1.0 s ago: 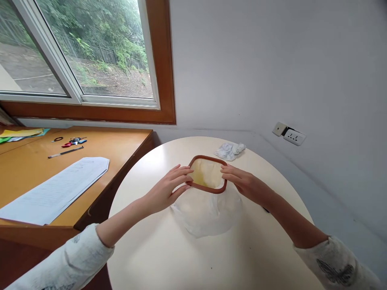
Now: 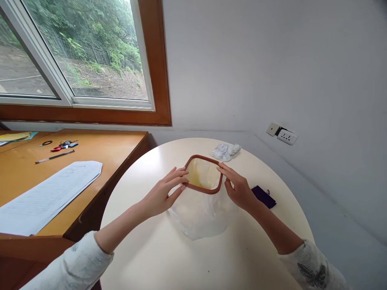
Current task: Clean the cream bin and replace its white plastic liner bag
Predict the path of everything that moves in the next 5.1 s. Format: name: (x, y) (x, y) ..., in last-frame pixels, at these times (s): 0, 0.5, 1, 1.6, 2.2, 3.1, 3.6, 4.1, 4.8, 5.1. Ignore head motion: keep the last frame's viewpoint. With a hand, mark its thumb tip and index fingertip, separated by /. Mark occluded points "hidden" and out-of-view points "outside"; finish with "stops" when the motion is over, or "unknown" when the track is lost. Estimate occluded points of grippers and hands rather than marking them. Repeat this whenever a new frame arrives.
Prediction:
brown square rim ring: (203, 174) (204, 175) (201, 174) (237, 166) (265, 159) stops
cream plastic bin: (202, 192) (202, 192) (202, 193) (238, 183) (264, 174) (262, 178) stops
white plastic liner bag: (201, 206) (201, 206) (203, 204) (234, 192) (257, 181) (256, 184) stops
dark purple cloth: (264, 197) (264, 197) (257, 195) (275, 214) (276, 217) (271, 217) stops
left hand: (184, 187)/(191, 184) (186, 189)/(189, 187) (195, 201)/(181, 174) (236, 191)/(216, 174) (265, 185)/(243, 170) (185, 235)/(192, 206) (184, 234)/(190, 207) unknown
right hand: (229, 180)/(217, 167) (228, 181)/(216, 167) (256, 197)/(252, 185) (268, 227)/(266, 213) (268, 225)/(266, 211) (221, 224)/(216, 202) unknown

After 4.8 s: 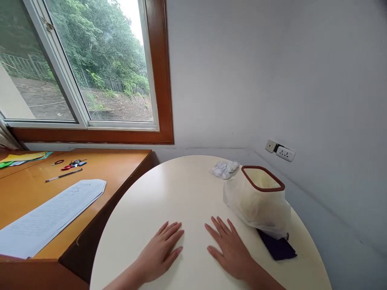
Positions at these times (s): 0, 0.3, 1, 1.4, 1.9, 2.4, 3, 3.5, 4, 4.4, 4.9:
brown square rim ring: (263, 178) (263, 178) (263, 178) (263, 178) (212, 182) (196, 184) (199, 180) (250, 181) (245, 193) (247, 198) (245, 198)
cream plastic bin: (261, 197) (261, 197) (261, 197) (256, 195) (209, 197) (196, 201) (195, 199) (198, 201) stops
white plastic liner bag: (257, 203) (257, 203) (257, 203) (252, 203) (205, 209) (193, 210) (192, 208) (199, 209) stops
left hand: (179, 250)/(187, 231) (179, 249)/(187, 232) (187, 216)/(190, 209) (189, 207)/(192, 207) (200, 221)/(182, 192) (196, 214)/(175, 191) (198, 215)/(175, 190) (198, 212)/(176, 189) (198, 213)/(176, 190) (196, 213)/(175, 188) (171, 195)/(165, 186)

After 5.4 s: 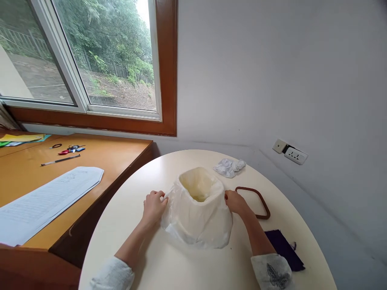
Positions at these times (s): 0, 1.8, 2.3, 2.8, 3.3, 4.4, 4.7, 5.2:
white plastic liner bag: (198, 212) (204, 157) (207, 154) (200, 145) (193, 137) (175, 141) (166, 168) (156, 196)
left hand: (169, 197)/(167, 198) (154, 127)/(154, 121) (230, 119)/(227, 112) unknown
right hand: (225, 199)/(227, 202) (266, 133)/(267, 126) (221, 106)/(224, 105) (234, 136)/(229, 126) (224, 160)/(222, 156) (236, 160)/(230, 152) (226, 159)/(215, 149) (189, 150)/(173, 147)

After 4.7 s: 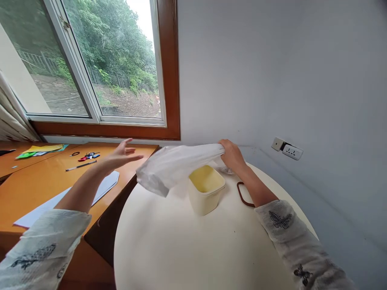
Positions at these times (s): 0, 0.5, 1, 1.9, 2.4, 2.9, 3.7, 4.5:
cream plastic bin: (206, 191) (206, 191) (206, 191) (206, 191) (207, 186) (209, 182) (210, 181) (209, 173)
white plastic liner bag: (177, 164) (171, 184) (160, 184) (154, 202) stops
left hand: (146, 154)/(135, 140) (183, 175)/(181, 160) (158, 192)/(164, 178) (168, 191)/(165, 175) (206, 206)/(191, 184) (206, 204)/(195, 187) (203, 202)/(195, 190) (195, 197)/(193, 201)
right hand: (225, 154)/(216, 147) (195, 147)/(183, 145) (201, 146)/(200, 137) (223, 168)/(219, 165) (221, 202)/(214, 191) (221, 202)/(217, 196) (223, 204)/(218, 196) (235, 181)/(232, 174)

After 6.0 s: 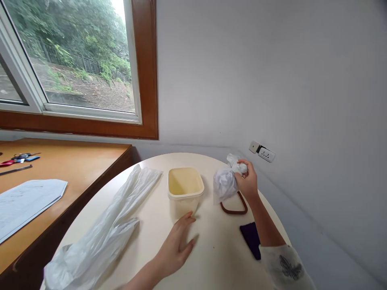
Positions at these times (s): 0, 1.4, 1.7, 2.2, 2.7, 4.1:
white plastic bag with trash: (227, 180) (197, 259) (196, 262) (194, 265) (191, 265) (189, 256)
left hand: (191, 240)/(195, 220) (191, 236)/(192, 225) (191, 236)/(194, 224) (190, 236)/(193, 220) (191, 230)/(195, 228) (193, 247)/(196, 248)
right hand: (237, 173)/(238, 162) (201, 231)/(197, 221) (202, 230)/(198, 228) (200, 234)/(198, 234) (198, 230)/(198, 231) (217, 213)/(219, 201)

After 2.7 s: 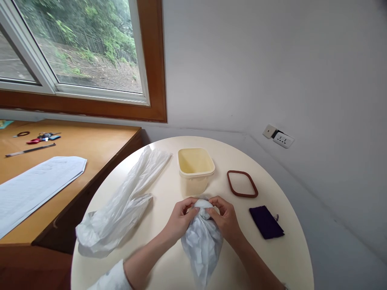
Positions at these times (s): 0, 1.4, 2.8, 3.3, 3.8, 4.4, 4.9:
white plastic bag with trash: (202, 238) (200, 230) (203, 229) (202, 228) (203, 222) (208, 218) (202, 221)
left hand: (202, 207)/(205, 206) (204, 222)/(207, 224) (206, 218)/(209, 218) (205, 216)/(210, 217) (201, 208)/(206, 219) (189, 197)/(194, 200) (182, 192)/(186, 191)
right hand: (208, 208)/(208, 209) (229, 194)/(231, 183) (242, 188)/(237, 178) (234, 189)/(235, 182) (253, 192)/(255, 183) (255, 189)/(255, 191) (218, 236)/(211, 220)

